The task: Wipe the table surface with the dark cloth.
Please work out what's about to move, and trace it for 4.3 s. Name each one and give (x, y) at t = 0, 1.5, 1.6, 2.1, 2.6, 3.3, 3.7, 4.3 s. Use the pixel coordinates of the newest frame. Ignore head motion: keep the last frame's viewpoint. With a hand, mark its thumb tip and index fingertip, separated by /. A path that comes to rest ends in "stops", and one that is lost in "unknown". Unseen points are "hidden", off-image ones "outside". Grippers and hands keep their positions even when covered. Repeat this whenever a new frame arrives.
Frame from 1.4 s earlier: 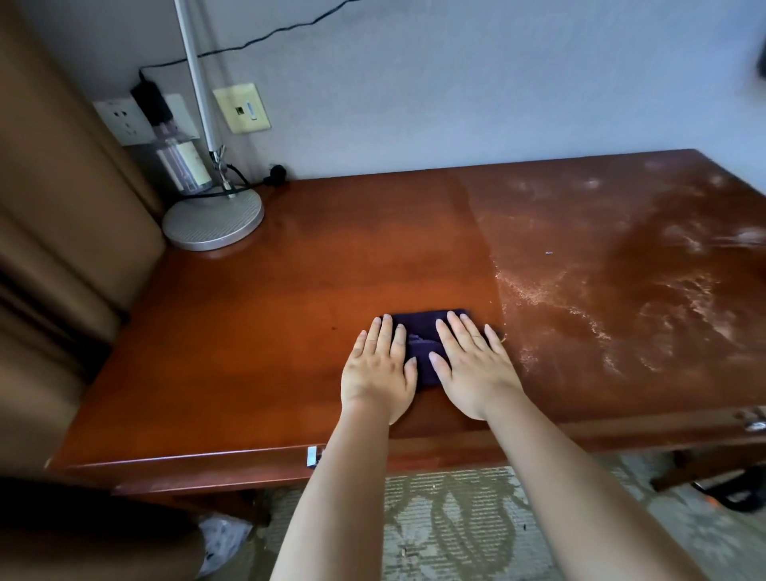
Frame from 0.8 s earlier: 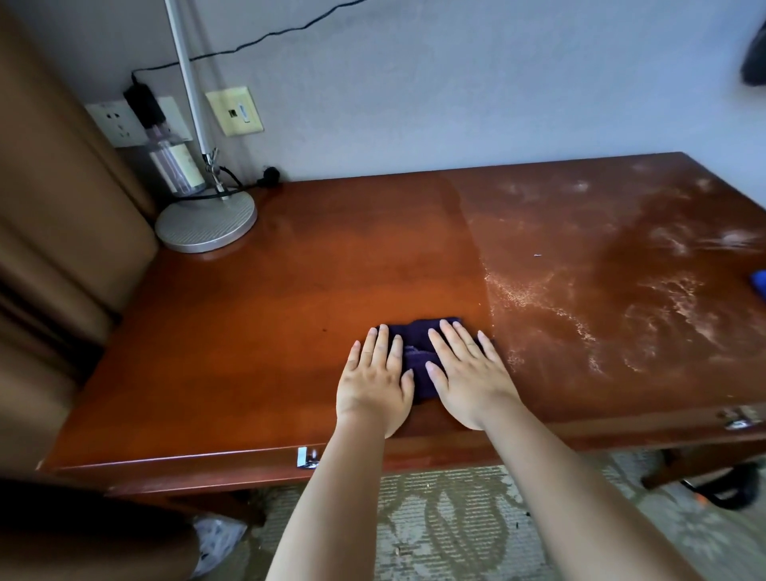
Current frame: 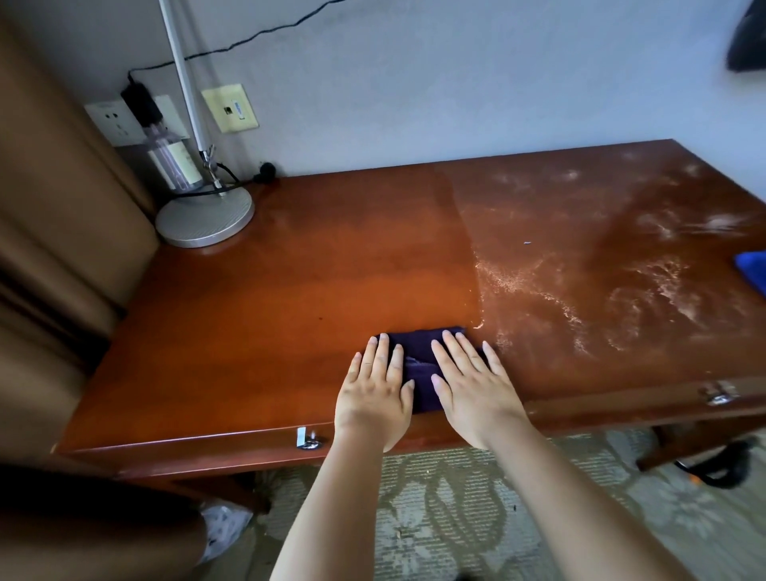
dark purple cloth: (421, 369) (408, 369) (409, 369) (414, 368) (417, 369) (467, 368) (465, 362) (471, 301)
left hand: (409, 374)/(395, 336) (391, 374)/(379, 337) (392, 374)/(380, 337) (393, 374)/(380, 337) (400, 374)/(390, 338) (450, 378)/(437, 339) (449, 358)/(441, 323) (456, 296)/(445, 269)

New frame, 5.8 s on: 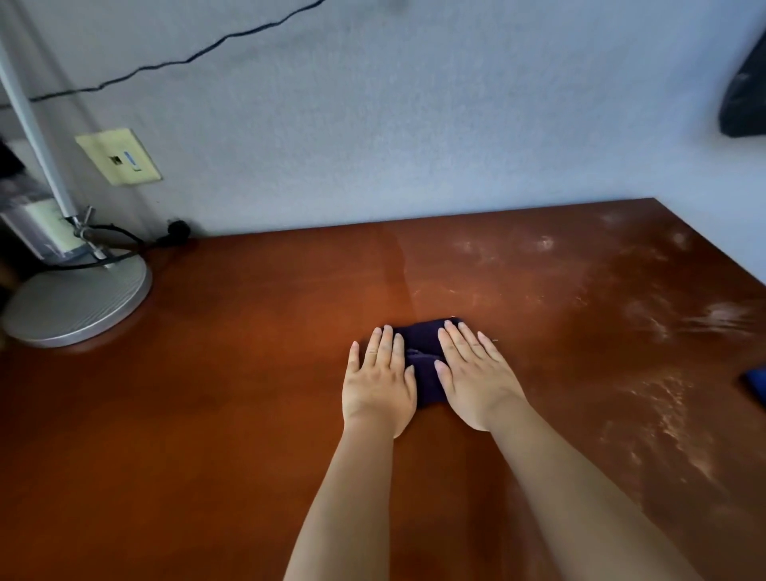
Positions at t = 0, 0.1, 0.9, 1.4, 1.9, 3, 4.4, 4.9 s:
dark purple cloth: (425, 362) (425, 369) (422, 337) (426, 322) (428, 375) (423, 303) (417, 275) (427, 320)
left hand: (410, 360)/(397, 326) (410, 367)/(395, 331) (409, 331)/(399, 300) (413, 318)/(401, 290) (415, 372)/(401, 336) (412, 299)/(400, 274) (407, 272)/(395, 252) (415, 316)/(402, 289)

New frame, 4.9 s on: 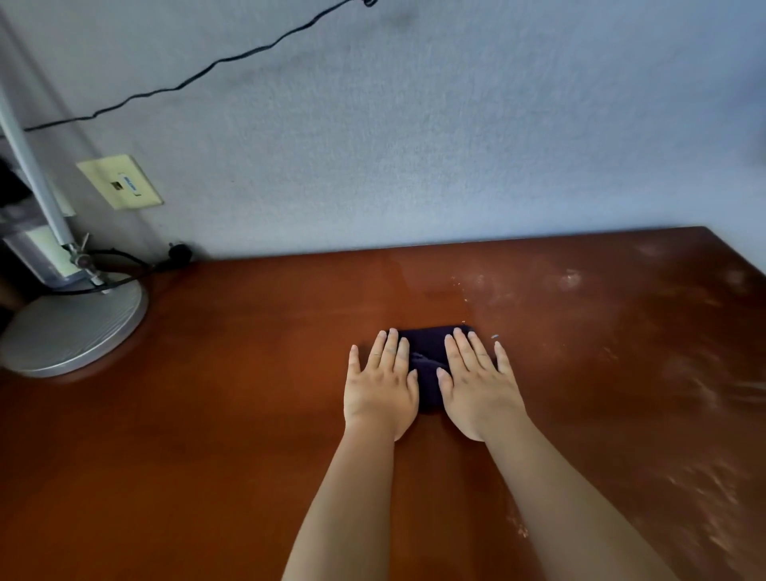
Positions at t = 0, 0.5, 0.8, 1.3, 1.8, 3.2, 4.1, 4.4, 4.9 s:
dark purple cloth: (427, 368) (426, 328) (423, 298) (428, 327) (430, 344) (411, 335) (411, 276) (411, 303) (409, 287)
left hand: (414, 364)/(402, 329) (414, 323)/(403, 294) (411, 294)/(402, 269) (416, 323)/(405, 295) (417, 339)/(408, 307) (400, 330)/(393, 300) (398, 271)/(391, 250) (398, 298)/(391, 274) (397, 282)/(390, 259)
right hand: (440, 362)/(450, 326) (436, 320)/(444, 291) (433, 291)/(440, 266) (440, 320)/(447, 292) (441, 336)/(449, 306) (421, 324)/(431, 299) (421, 269)/(430, 247) (421, 295)/(429, 270) (418, 278)/(426, 255)

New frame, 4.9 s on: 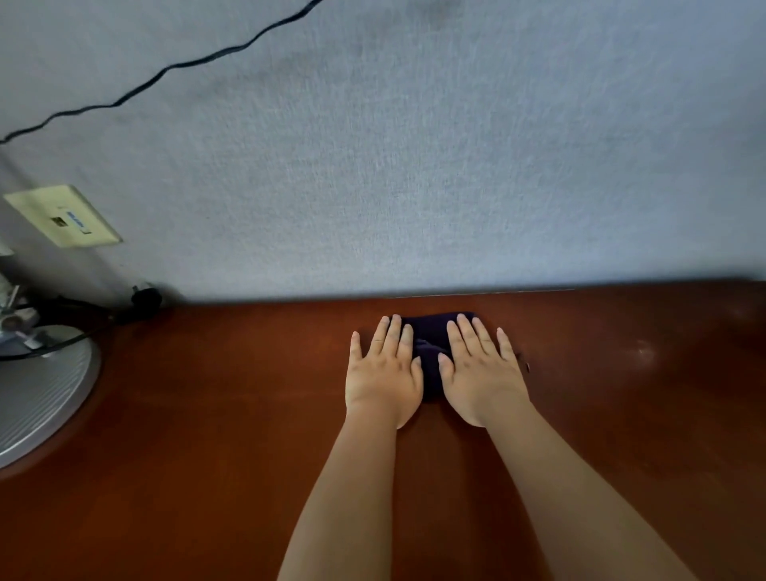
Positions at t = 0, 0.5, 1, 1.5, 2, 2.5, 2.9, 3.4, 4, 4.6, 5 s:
dark purple cloth: (431, 357) (427, 326) (429, 392) (430, 362) (448, 322) (481, 387) (485, 369) (486, 322) (508, 401) (507, 335) (509, 320)
left hand: (415, 351)/(406, 316) (412, 320)/(402, 290) (413, 388)/(401, 349) (415, 357)/(406, 321) (432, 315)/(422, 286) (465, 380)/(452, 340) (469, 362)/(456, 325) (471, 317)/(460, 287) (493, 396)/(480, 353) (493, 328)/(481, 295) (494, 314)/(481, 284)
right hand: (443, 348)/(452, 313) (439, 316)/(448, 287) (443, 387)/(456, 345) (443, 354)/(452, 318) (462, 316)/(471, 286) (499, 381)/(508, 341) (499, 362)/(508, 325) (500, 316)/(508, 287) (526, 395)/(537, 354) (521, 326)/(529, 296) (523, 312)/(532, 283)

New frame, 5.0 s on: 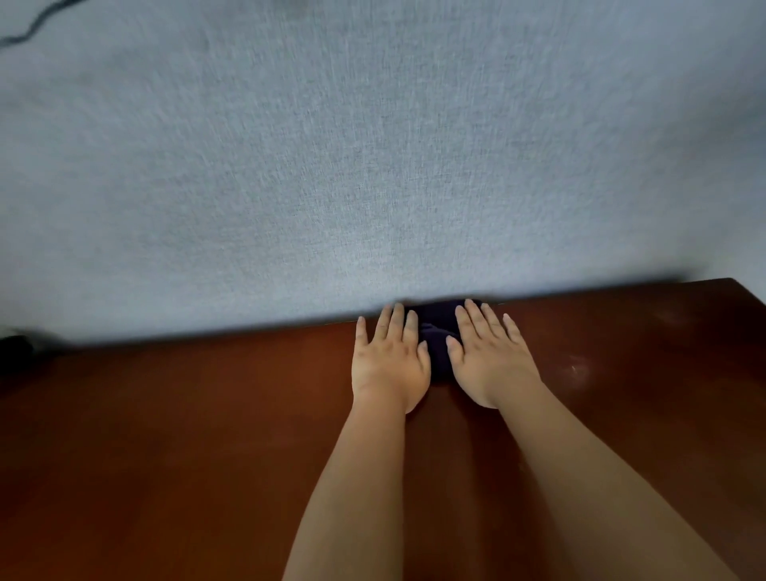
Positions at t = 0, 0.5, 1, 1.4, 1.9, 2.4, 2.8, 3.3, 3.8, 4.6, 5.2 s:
dark purple cloth: (438, 341) (453, 428) (454, 378) (456, 343) (481, 419) (497, 438) (504, 373) (500, 341) (518, 389) (499, 341) (518, 422)
left hand: (420, 337)/(408, 303) (433, 424)/(420, 375) (437, 374)/(423, 333) (440, 338)/(425, 304) (463, 417)/(444, 370) (481, 436)/(460, 383) (489, 369)/(470, 329) (486, 338)/(467, 305) (504, 385)/(483, 343) (485, 338)/(465, 304) (501, 421)/(478, 373)
right hand: (451, 333)/(462, 299) (469, 418)/(480, 370) (467, 367)/(476, 328) (469, 331)/(476, 298) (498, 412)/(504, 366) (514, 430)/(518, 379) (519, 363)/(522, 323) (516, 332)/(518, 299) (537, 381)/(538, 338) (516, 332)/(518, 299) (537, 414)/(538, 365)

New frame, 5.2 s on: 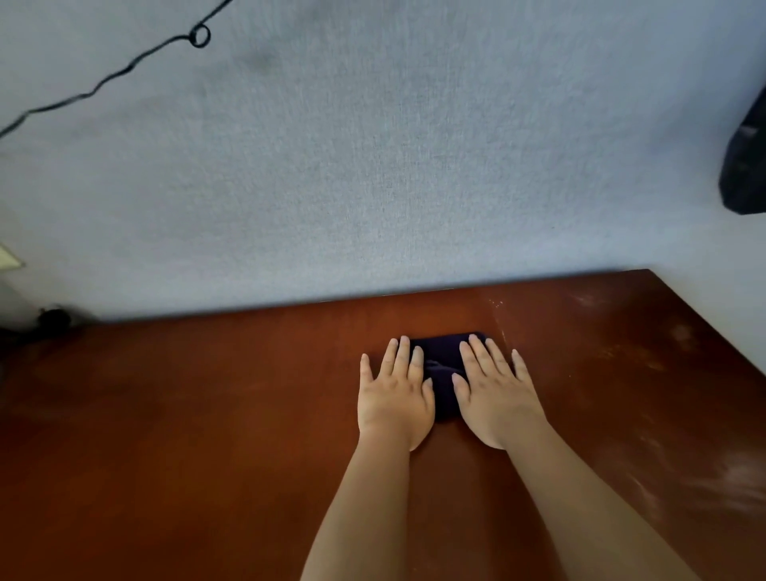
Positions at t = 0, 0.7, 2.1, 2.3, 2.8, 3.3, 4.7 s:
dark purple cloth: (444, 376) (429, 326) (401, 355) (398, 383) (397, 481) (391, 405) (390, 508)
left hand: (428, 373)/(416, 339) (416, 322)/(405, 296) (385, 354)/(376, 324) (382, 383)/(372, 348) (377, 479)/(367, 424) (375, 403)/(365, 365) (370, 510)/(357, 450)
right hand: (457, 368)/(465, 333) (441, 317)/(447, 291) (414, 346)/(420, 315) (413, 376)/(420, 339) (413, 474)/(425, 420) (404, 397)/(411, 357) (404, 503)/(417, 441)

